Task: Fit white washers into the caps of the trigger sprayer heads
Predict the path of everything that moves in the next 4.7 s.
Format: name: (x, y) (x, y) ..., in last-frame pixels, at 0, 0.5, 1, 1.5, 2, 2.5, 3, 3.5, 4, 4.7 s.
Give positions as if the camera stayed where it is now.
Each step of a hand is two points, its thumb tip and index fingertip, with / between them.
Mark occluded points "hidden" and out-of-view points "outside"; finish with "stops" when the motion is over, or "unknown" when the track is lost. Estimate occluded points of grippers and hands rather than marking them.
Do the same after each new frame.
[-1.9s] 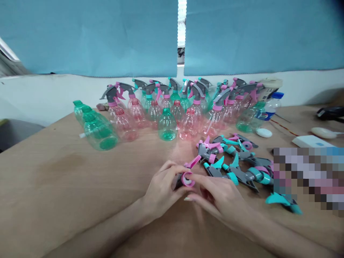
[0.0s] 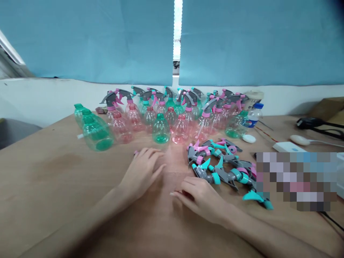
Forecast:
pink and grey trigger sprayer head: (194, 154) (198, 153) (183, 156) (176, 167) (176, 170) (177, 172) (180, 175) (182, 172) (181, 171) (177, 170)
white round washer: hidden hidden (185, 158) (177, 170) (177, 173) (178, 175) (181, 179) hidden hidden (184, 172)
left hand: (164, 164)/(165, 156) (198, 163)/(203, 156) (185, 164)/(187, 159) (178, 175)/(182, 167) (179, 179)/(181, 170) (179, 182)/(182, 172) (181, 183)/(184, 177) (183, 184)/(185, 180) (183, 184)/(187, 179) (180, 178)/(183, 171)
right hand: (174, 194)/(180, 199) (179, 185)/(180, 189) (183, 176)/(185, 182) (187, 175)/(183, 171) (180, 180)/(178, 172) (180, 184)/(178, 175) (180, 187)/(179, 178) (179, 184)/(182, 184) (179, 182)/(184, 190) (184, 174)/(188, 174)

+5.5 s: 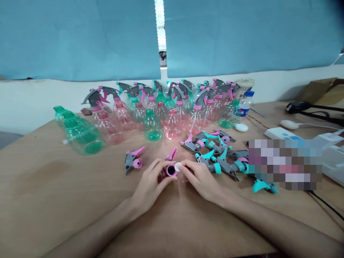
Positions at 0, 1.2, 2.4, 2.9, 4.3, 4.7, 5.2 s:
white round washer: (178, 167) (174, 175) (173, 176) hidden (173, 174) stops
right hand: (179, 166)/(179, 177) (176, 173)/(186, 184) (183, 179)/(179, 177) (180, 179)/(177, 177) (172, 181)/(174, 174) (171, 186)/(172, 172) (170, 189)/(171, 176)

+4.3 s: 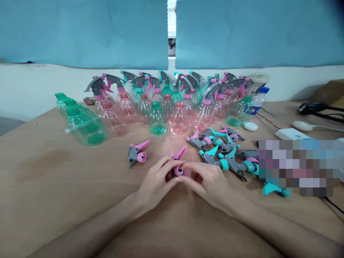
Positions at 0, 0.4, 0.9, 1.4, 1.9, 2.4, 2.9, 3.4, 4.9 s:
pink and grey trigger sprayer head: (177, 167) (177, 165) (179, 166) (173, 162) (117, 186) (137, 176) (137, 182) (142, 163) (142, 163)
white round washer: (179, 171) (178, 168) (179, 170) (175, 164) (125, 186) hidden hidden hidden hidden
left hand: (183, 175)/(184, 166) (182, 174)/(182, 163) (184, 176)/(183, 164) (178, 168)/(179, 155) (126, 192)/(125, 183) (145, 186)/(146, 176) (147, 192)/(150, 179) unknown
right hand: (179, 177)/(180, 170) (178, 183)/(178, 168) (176, 186)/(177, 172) (180, 189)/(176, 167) (179, 188)/(177, 178) (178, 185)/(180, 187) (177, 187)/(182, 191) stops

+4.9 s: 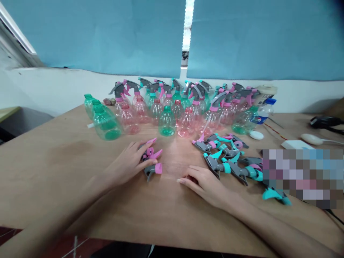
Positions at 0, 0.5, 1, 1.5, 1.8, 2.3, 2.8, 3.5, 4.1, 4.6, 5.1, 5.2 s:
pink and grey trigger sprayer head: (203, 145) (209, 142) (206, 142) (178, 154) (180, 161) (182, 169) (181, 166) (177, 166) (176, 166) (179, 168) (182, 170) (183, 170)
white round washer: hidden hidden (208, 142) (179, 156) (180, 163) (184, 169) (182, 166) (179, 167) (178, 166) (180, 169) (183, 172) (184, 173)
left hand: (156, 159)/(157, 143) (216, 149)/(207, 142) (208, 147)/(204, 145) (180, 160)/(179, 155) (180, 166)/(181, 161) (186, 175)/(187, 165) (184, 172)/(184, 162) (181, 170)/(180, 164) (179, 169)/(179, 163) (183, 173)/(183, 163) (184, 175)/(187, 165) (185, 175)/(187, 165)
right hand: (180, 180)/(186, 185) (182, 178)/(184, 181) (183, 172)/(185, 176) (184, 174)/(188, 180) (183, 174)/(189, 167) (183, 181)/(182, 175) (201, 152)/(196, 154) (183, 182)/(183, 164) (178, 190)/(178, 166) (180, 186)/(179, 167) (179, 186)/(180, 172) (179, 187)/(181, 173)

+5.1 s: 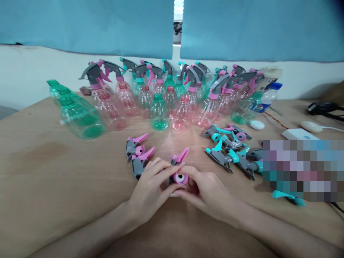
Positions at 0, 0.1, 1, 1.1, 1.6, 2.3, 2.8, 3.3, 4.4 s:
white round washer: (181, 177) (181, 177) (177, 176) (178, 176) (181, 178) (183, 181) hidden hidden (200, 158)
left hand: (182, 180)/(185, 168) (183, 181)/(185, 168) (179, 178)/(183, 167) (178, 178)/(182, 166) (183, 183)/(185, 169) (186, 187)/(184, 177) (187, 187)/(184, 179) (187, 185)/(187, 173) (183, 182)/(185, 169)
right hand: (176, 195)/(176, 176) (176, 196)/(178, 177) (180, 190)/(177, 174) (180, 191)/(176, 174) (179, 193)/(181, 179) (180, 192)/(186, 186) (177, 193)/(183, 191) (177, 188)/(183, 193) (197, 161)/(204, 157)

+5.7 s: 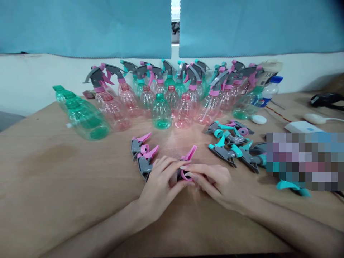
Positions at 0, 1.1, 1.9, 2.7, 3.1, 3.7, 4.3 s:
left hand: (191, 178)/(190, 165) (186, 174)/(187, 163) (186, 175)/(187, 170) (187, 175)/(187, 164) (189, 177)/(188, 166) (185, 172)/(189, 160) (188, 175)/(188, 163)
right hand: (194, 176)/(184, 174) (192, 176)/(189, 171) (189, 179)/(186, 176) (190, 177)/(185, 174) (189, 177)/(185, 173) (186, 188)/(185, 172) (186, 194)/(188, 173)

